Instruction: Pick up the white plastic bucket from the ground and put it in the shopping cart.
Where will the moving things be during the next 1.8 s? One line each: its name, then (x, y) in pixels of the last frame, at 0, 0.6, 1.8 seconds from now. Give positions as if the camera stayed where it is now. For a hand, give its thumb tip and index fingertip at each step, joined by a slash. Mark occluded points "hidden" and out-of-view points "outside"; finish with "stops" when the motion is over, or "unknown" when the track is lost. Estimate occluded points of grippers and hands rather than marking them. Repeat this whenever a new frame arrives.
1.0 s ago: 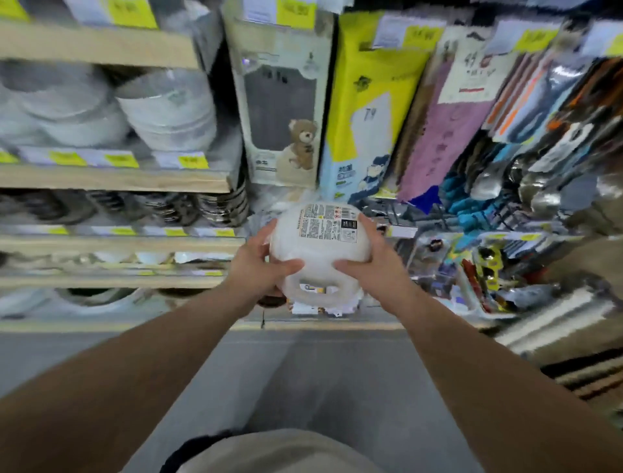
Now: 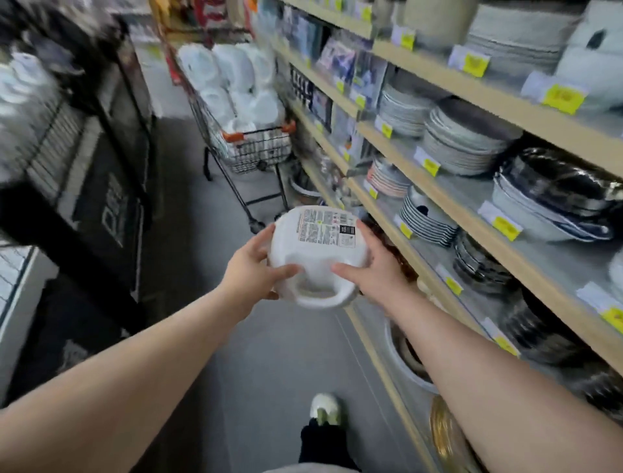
white plastic bucket with handle and label: (318, 255) (237, 138) (220, 91)
left hand: (300, 268)/(278, 224) (228, 143)/(204, 123) (215, 98)/(206, 85)
right hand: (329, 269)/(354, 221) (249, 143)/(256, 116) (226, 91)/(228, 80)

